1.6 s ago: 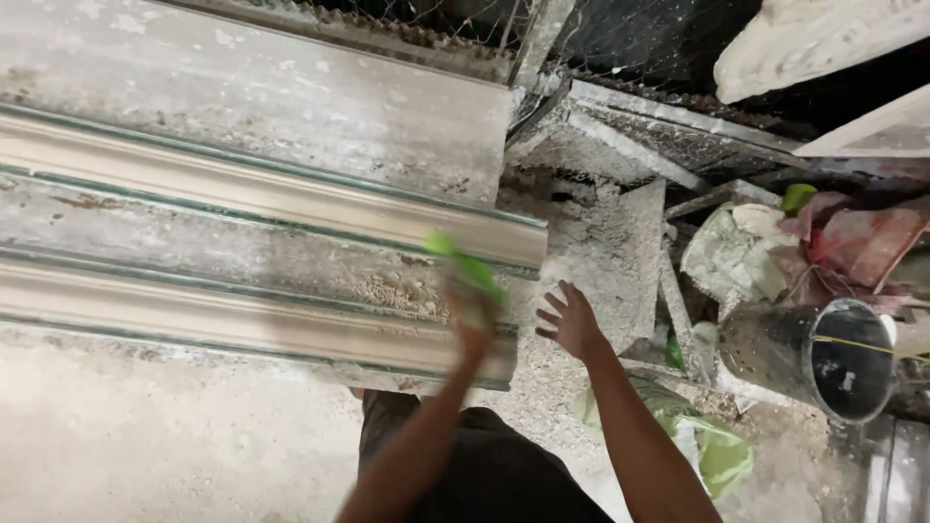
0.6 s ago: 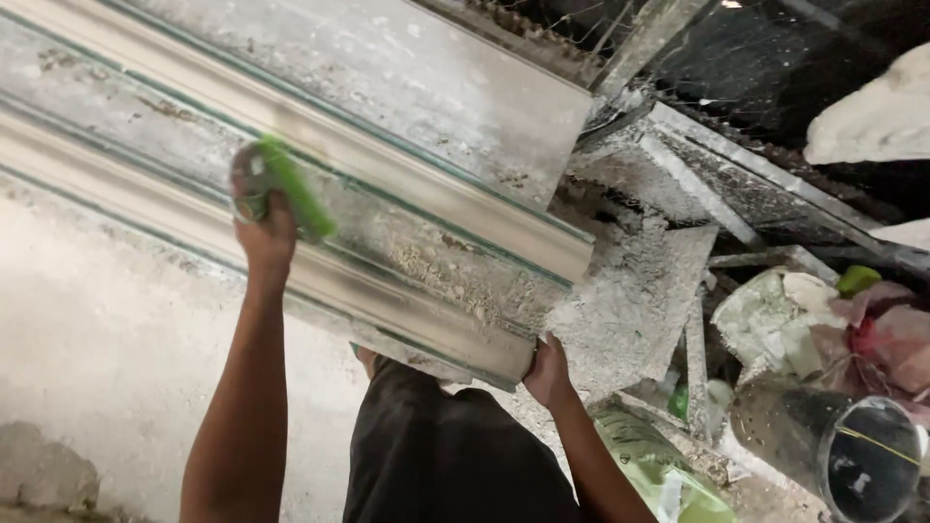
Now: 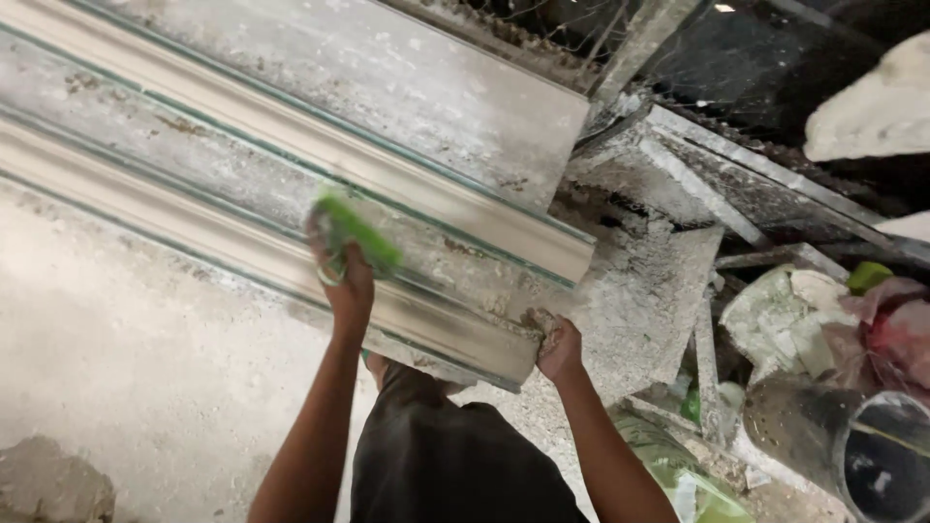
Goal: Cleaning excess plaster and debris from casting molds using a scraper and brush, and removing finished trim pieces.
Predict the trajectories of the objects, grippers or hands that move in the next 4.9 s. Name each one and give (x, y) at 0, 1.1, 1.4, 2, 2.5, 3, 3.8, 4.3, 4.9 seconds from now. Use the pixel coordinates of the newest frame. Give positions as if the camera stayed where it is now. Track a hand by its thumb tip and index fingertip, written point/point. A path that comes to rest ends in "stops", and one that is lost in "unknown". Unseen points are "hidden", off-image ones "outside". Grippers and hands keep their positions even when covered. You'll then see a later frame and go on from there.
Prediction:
green hand brush and dustpan set: (353, 237) (350, 214) (559, 341) (565, 351) (405, 299) (459, 257) (367, 292) (342, 177) (428, 154)
left hand: (368, 244)/(321, 219) (350, 252)/(351, 248) (562, 333)/(556, 317) (571, 332)/(553, 304) (421, 320)/(388, 301) (477, 272)/(450, 237) (338, 292)/(311, 268) (326, 169)/(292, 147) (464, 168)/(431, 169)
right hand: (558, 308)/(540, 303) (586, 313)/(577, 315) (593, 313)/(577, 310) (588, 316)/(579, 316) (570, 350)/(545, 348) (609, 353)/(593, 344) (491, 267)/(501, 262) (499, 284)/(503, 282) (608, 275)/(618, 271)

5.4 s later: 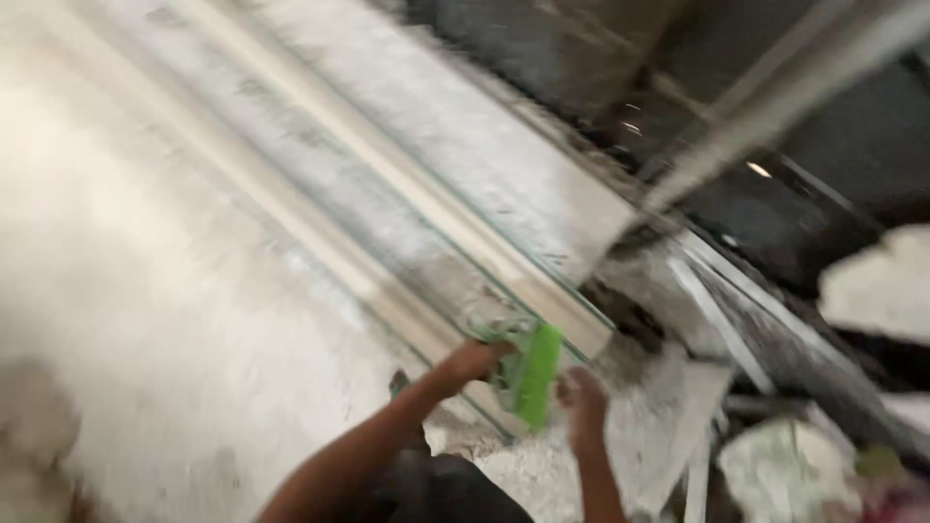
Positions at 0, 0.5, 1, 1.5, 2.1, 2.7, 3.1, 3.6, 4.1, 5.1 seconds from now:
green hand brush and dustpan set: (527, 369) (215, 436) (5, 380) outside outside outside outside outside outside hidden
left hand: (511, 348)/(519, 351) (231, 446)/(232, 457) (13, 397)/(26, 403) outside outside outside outside outside outside outside
right hand: (572, 388)/(570, 373) (359, 387)/(328, 388) (139, 294)/(109, 314) (117, 189)/(118, 214) outside outside outside outside outside outside

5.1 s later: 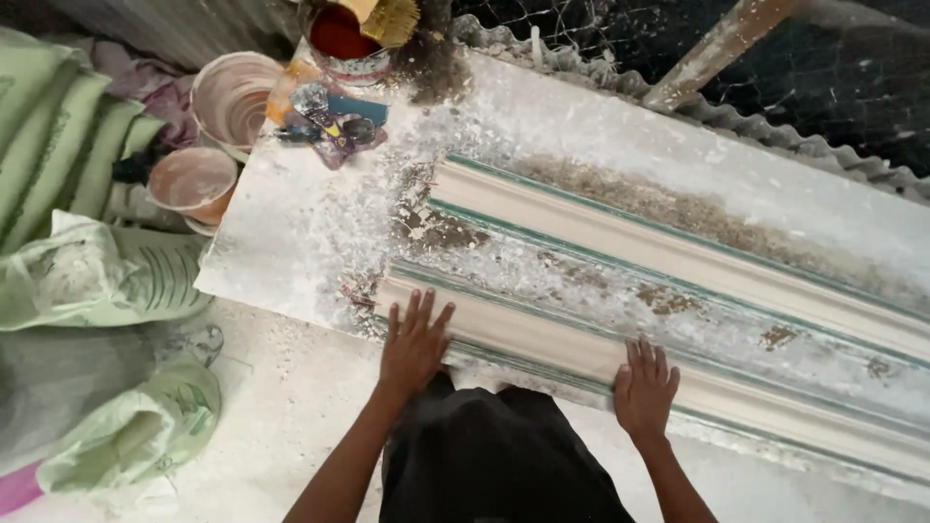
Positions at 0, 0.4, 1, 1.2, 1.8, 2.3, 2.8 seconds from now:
long green-edged plaster cornice mold: (654, 375) (654, 375) (654, 375) (654, 375) (704, 438) (712, 442) (698, 429)
left hand: (452, 336)/(450, 303) (374, 281)/(357, 250) (385, 294)/(374, 273) (354, 305)/(329, 288) (366, 307)/(345, 322) (385, 298)/(357, 303) (532, 375)/(548, 328)
right hand: (624, 368)/(633, 344) (624, 375)/(638, 353) (613, 372)/(638, 353) (606, 385)/(629, 366) (627, 431)/(651, 439) (667, 432)/(644, 436) (667, 413)/(649, 426)

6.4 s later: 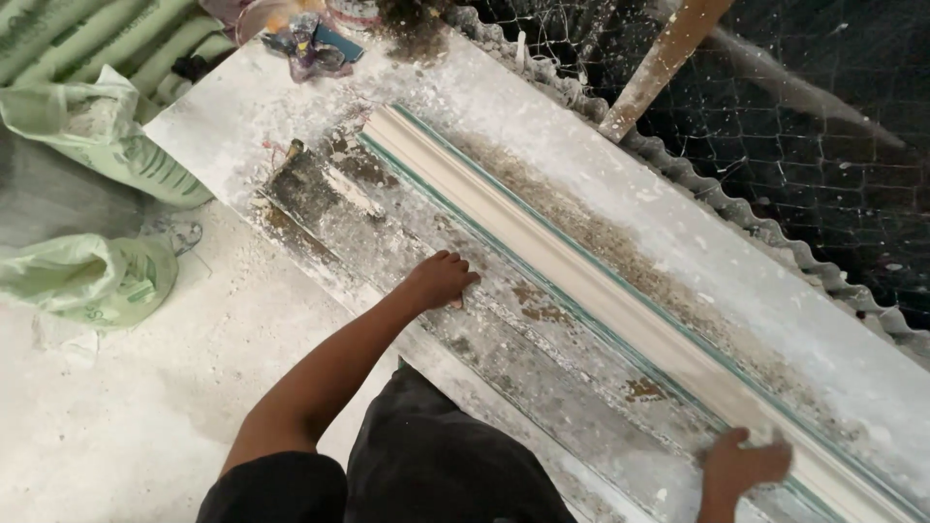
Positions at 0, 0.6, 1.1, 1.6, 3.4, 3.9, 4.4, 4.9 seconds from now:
long green-edged plaster cornice mold: (618, 312) (624, 332) (670, 383) (670, 364) outside (697, 426) (386, 146) (386, 146)
left hand: (457, 307)/(474, 277) (384, 169)/(362, 156) unknown
right hand: (748, 429)/(788, 436) (632, 379)/(627, 386) (659, 403)/(640, 415) (643, 375)/(625, 400) outside outside (879, 456)/(915, 455) (576, 355)/(574, 334)

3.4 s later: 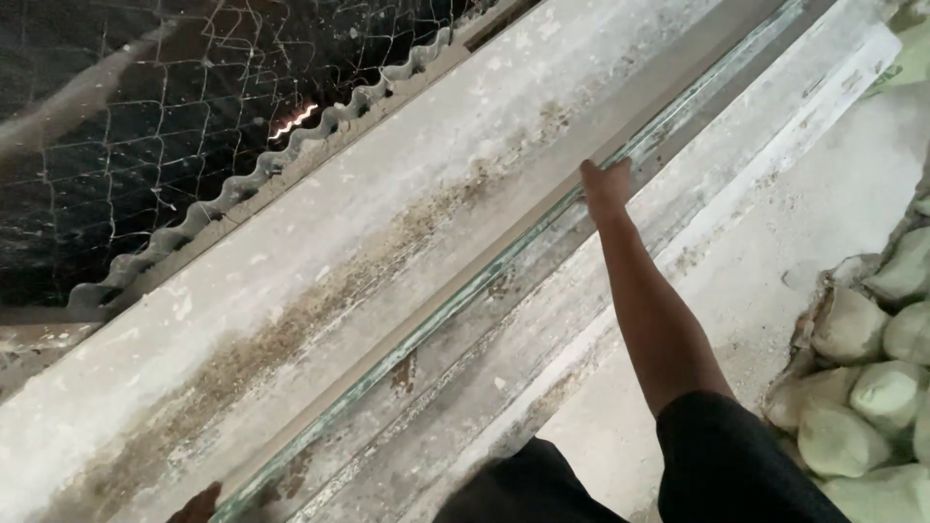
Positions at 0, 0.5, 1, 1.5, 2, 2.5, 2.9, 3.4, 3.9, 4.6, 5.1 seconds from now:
long green-edged plaster cornice mold: (509, 247) (421, 342) outside stops
right hand: (570, 166)/(603, 160) (558, 190)/(578, 176) (479, 187)/(480, 162) outside outside outside outside outside outside outside outside

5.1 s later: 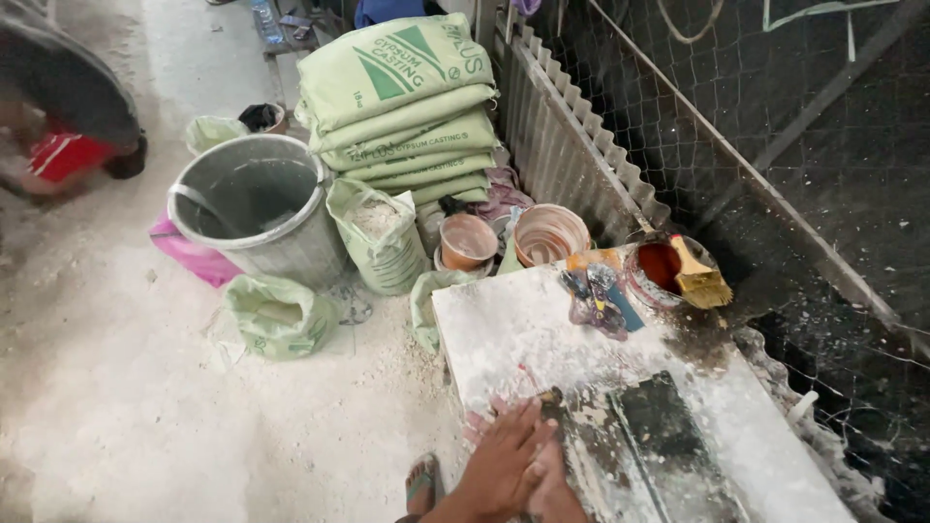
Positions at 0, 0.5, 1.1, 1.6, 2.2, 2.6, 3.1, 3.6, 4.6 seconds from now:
left hand: (543, 463)/(553, 421) (523, 497)/(516, 498) (529, 434)/(516, 405) (501, 392)/(501, 362) (506, 404)/(518, 379) (496, 354)/(506, 337) (523, 337)/(525, 312) (479, 286)/(469, 294) (516, 424)/(510, 400)
right hand: (544, 412)/(512, 408) (576, 494)/(585, 468) (566, 435)/(581, 418) (579, 434)/(586, 423) (578, 437)/(579, 453) (578, 434)/(579, 442) (580, 439)/(582, 447) (590, 435)/(593, 441) (583, 438)/(584, 452)

